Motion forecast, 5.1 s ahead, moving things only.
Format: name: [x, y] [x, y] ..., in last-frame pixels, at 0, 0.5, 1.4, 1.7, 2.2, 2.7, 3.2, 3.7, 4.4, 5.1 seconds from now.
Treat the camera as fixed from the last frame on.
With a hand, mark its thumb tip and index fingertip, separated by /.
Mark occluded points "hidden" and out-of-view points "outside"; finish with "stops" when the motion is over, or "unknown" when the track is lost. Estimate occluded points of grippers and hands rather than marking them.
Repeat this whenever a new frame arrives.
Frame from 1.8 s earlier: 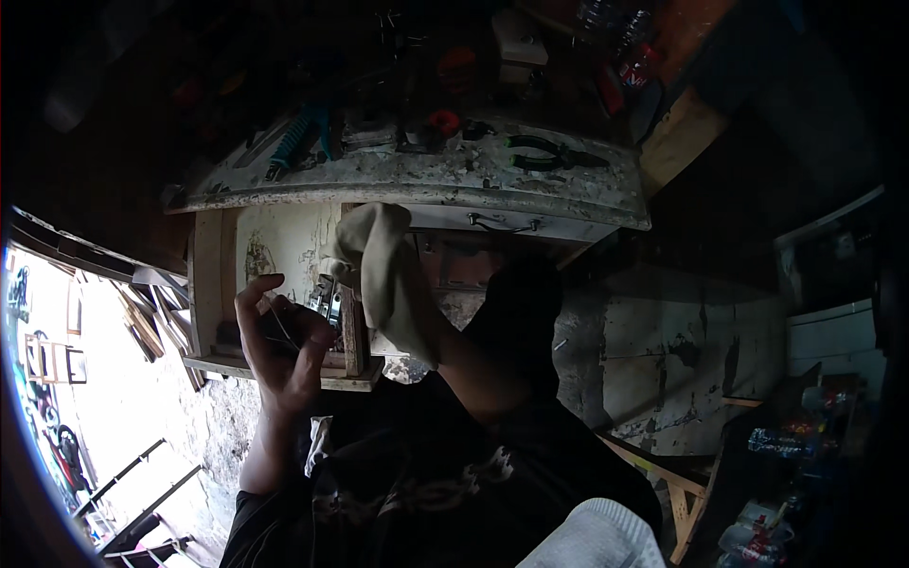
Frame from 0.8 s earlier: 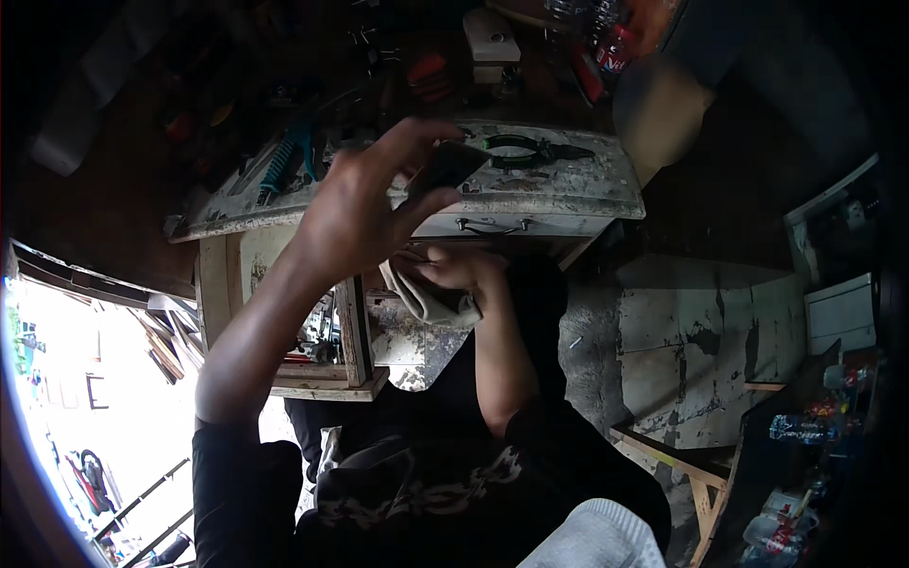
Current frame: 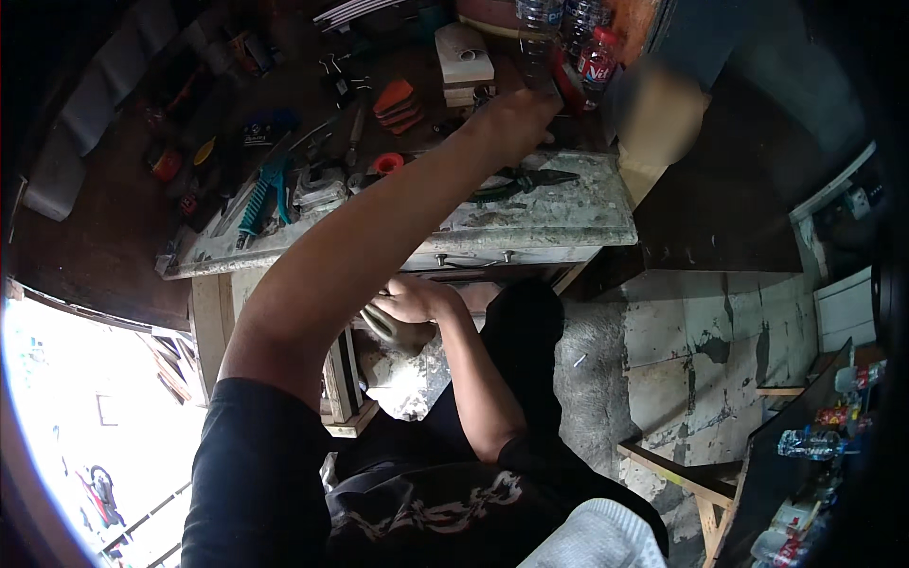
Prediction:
beige cloth: [398, 327] [377, 316] [411, 351] [329, 403] [347, 400] [373, 389] [398, 359] [469, 227] [522, 293] [420, 364]
dark flat rectangular tool: [545, 136] hidden hidden hidden hidden hidden [522, 127] [522, 127] hidden hidden
metal ring: hidden hidden [282, 365] [292, 366] [312, 367] [341, 368] [369, 338] hidden hidden hidden
brown tool with a dark block head: [245, 381] [245, 381] [245, 381] [245, 381] [245, 381] [245, 381] [245, 381] [245, 381] [250, 380] [292, 350]
left hand: [542, 138]/[554, 110] [522, 167]/[529, 123] [294, 376]/[286, 349] [321, 400]/[302, 369] [316, 410]/[294, 390] [338, 392]/[313, 374] [361, 394]/[348, 361] [329, 359]/[315, 340] [219, 391]/[212, 382] [269, 377]/[268, 366]
right hand: [364, 293]/[354, 286] [367, 300]/[359, 288] [378, 345]/[370, 302] [311, 384]/[298, 349] [323, 398]/[316, 374] [370, 369]/[376, 370] [391, 351]/[392, 321] [469, 206]/[481, 214] [589, 331]/[566, 274] [509, 419]/[433, 293]

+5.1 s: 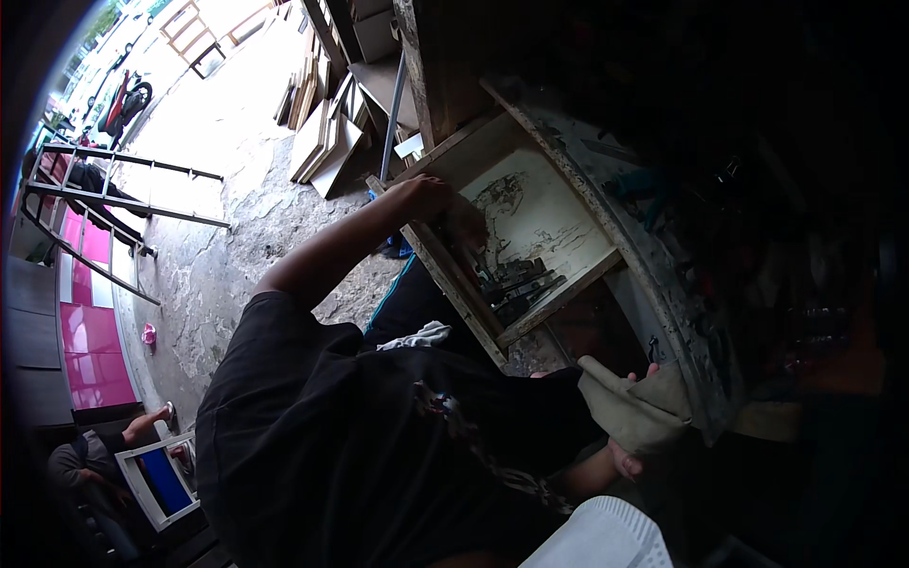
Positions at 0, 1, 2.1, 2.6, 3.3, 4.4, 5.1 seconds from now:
beige cloth: [635, 403] [580, 270] [569, 208] [657, 280] [600, 281] [632, 392] [711, 418]
brown tool with a dark block head: [462, 224] hidden hidden [559, 267] [576, 257] [679, 367] [734, 363]
left hand: [437, 227]/[445, 219] [553, 263]/[581, 237] [557, 246]/[599, 243] [570, 278]/[591, 239] [578, 249]/[599, 239] [594, 350]/[613, 314] [552, 329]/[562, 309]
right hand: [645, 472]/[683, 388] [545, 275]/[568, 248] [570, 264]/[591, 237] [660, 296]/[660, 276] [586, 316]/[595, 298] [664, 387]/[661, 386] [737, 380]/[742, 377]

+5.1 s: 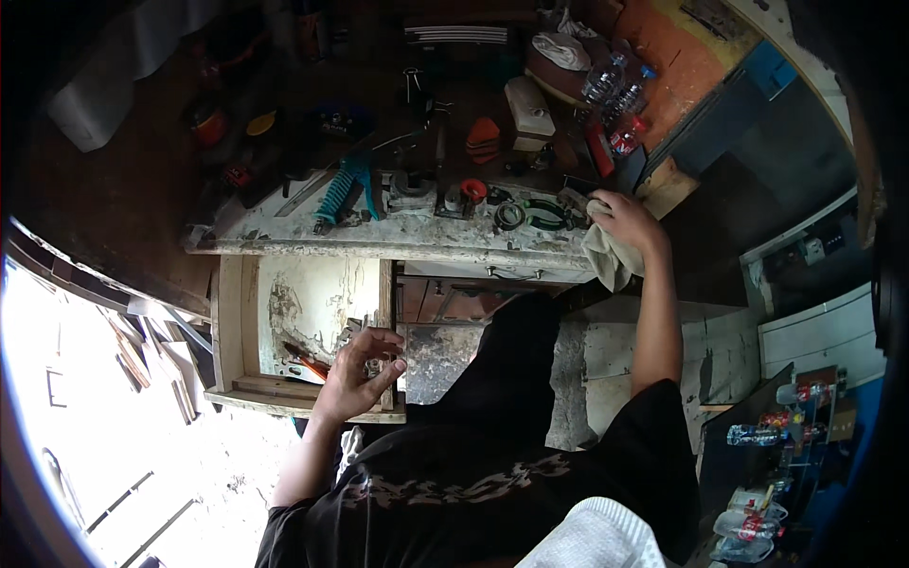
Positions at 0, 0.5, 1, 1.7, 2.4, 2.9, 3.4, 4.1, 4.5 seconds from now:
beige cloth: [608, 253] [587, 285] [532, 322] [466, 343] [459, 296] [421, 322] [402, 379] [439, 360] [440, 355]
slim orange-handled tool: [308, 361] [308, 361] [319, 368] [318, 330] [405, 349] [374, 342] [343, 335] [499, 181] hidden
left hand: [401, 363]/[392, 340] [399, 350]/[391, 340] [305, 341]/[297, 338] [325, 342]/[309, 326] [412, 365]/[403, 338] [408, 354]/[428, 335] [346, 336]/[345, 294] [489, 185]/[503, 170] [485, 178]/[485, 157]
right hand: [593, 208]/[596, 199] [646, 262]/[623, 246] [554, 303]/[528, 294] [436, 335]/[441, 309] [471, 296]/[452, 280] [402, 354]/[393, 331] [401, 364]/[389, 359] [435, 344]/[432, 343] [435, 350]/[433, 345]

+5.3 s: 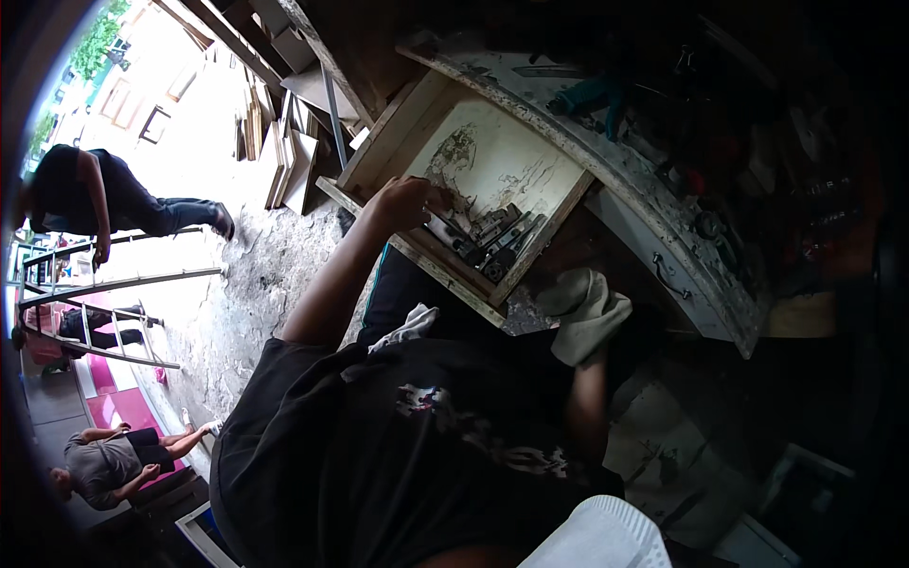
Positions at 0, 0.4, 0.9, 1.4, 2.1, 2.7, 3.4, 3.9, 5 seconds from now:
beige cloth: [585, 312] [596, 307] [592, 304] [601, 292] [621, 287] [629, 292] [603, 287] [546, 258] [533, 256]
flat metal wrench: [446, 227] [447, 226] [445, 197] [596, 283] hidden hidden hidden hidden hidden
left hand: [425, 218]/[443, 206] [425, 218]/[437, 211] [427, 199]/[435, 192] [579, 302]/[579, 284] [593, 322]/[600, 292] [572, 308]/[571, 288] [555, 290]/[555, 257] [553, 224]/[575, 233] [563, 243]/[566, 213]
right hand: [569, 297]/[605, 278] [568, 289]/[606, 271] [569, 285]/[603, 268] [578, 285]/[607, 270] [615, 284]/[630, 274] [646, 302]/[645, 276] [599, 282]/[603, 273] [535, 265]/[541, 246] [524, 264]/[547, 241]

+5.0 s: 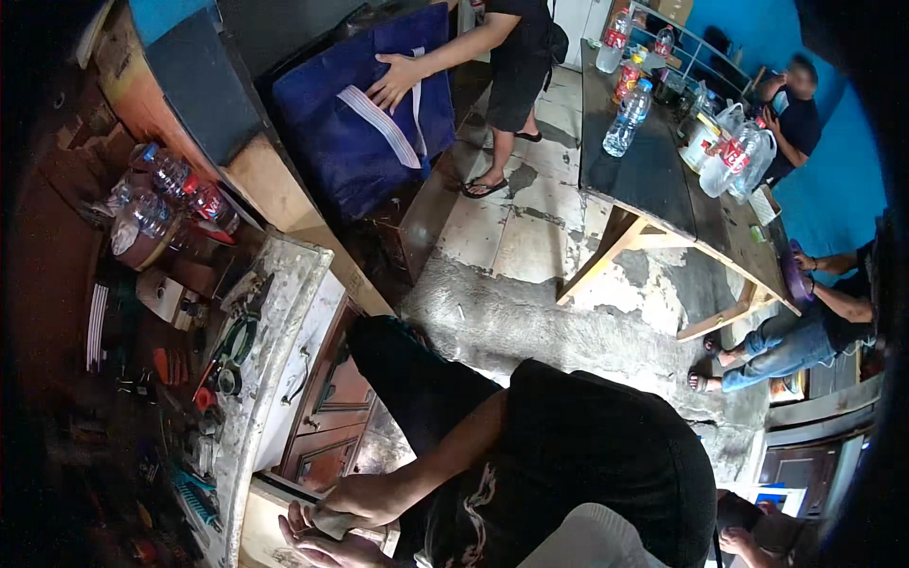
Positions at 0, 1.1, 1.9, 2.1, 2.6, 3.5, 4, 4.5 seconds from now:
beige cloth: [331, 521] [318, 512] [333, 485] [319, 495] [332, 504] [381, 520] [388, 520] [352, 535]
flat metal wrench: hidden hidden hidden hidden hidden [346, 552] [337, 532] outside
left hand: [303, 531]/[284, 518] [305, 538]/[293, 525] outside/[287, 549] [306, 543]/[310, 519] [349, 509]/[371, 504] [329, 539]/[305, 498] [340, 516]/[336, 502] [317, 560]/[323, 548]
right hand: [340, 526]/[315, 514] [348, 530]/[321, 516] [324, 487]/[308, 484] [334, 512]/[304, 495] [340, 499]/[313, 487] [354, 523]/[343, 521] [359, 518]/[333, 519] [157, 337]/[135, 316]

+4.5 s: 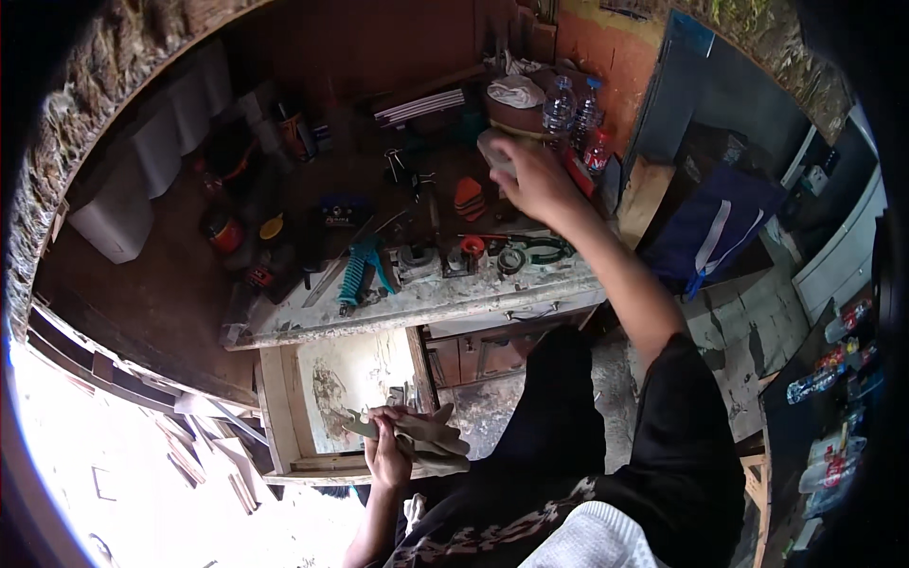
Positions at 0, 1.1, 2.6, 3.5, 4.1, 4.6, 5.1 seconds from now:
beige cloth: [433, 435] [436, 435] [451, 441] [466, 440] [436, 422] [448, 432] [478, 424]
flat metal wrench: [362, 426] [372, 426] [379, 405] [399, 414] [382, 412] [411, 418] [319, 444]
crumpled white rag: [520, 64] hidden [814, 466] [785, 521] stops
left hand: [378, 418]/[394, 417] [390, 416]/[409, 419] [399, 401]/[415, 396] [407, 407]/[431, 410] [394, 406]/[426, 387] [443, 417]/[429, 374] [323, 452]/[358, 429]
right hand: [495, 176]/[497, 146] [548, 52]/[551, 43] [818, 483]/[809, 500] [648, 412]/[651, 406] [436, 421]/[427, 412] [452, 429]/[432, 407] [487, 405]/[459, 412]

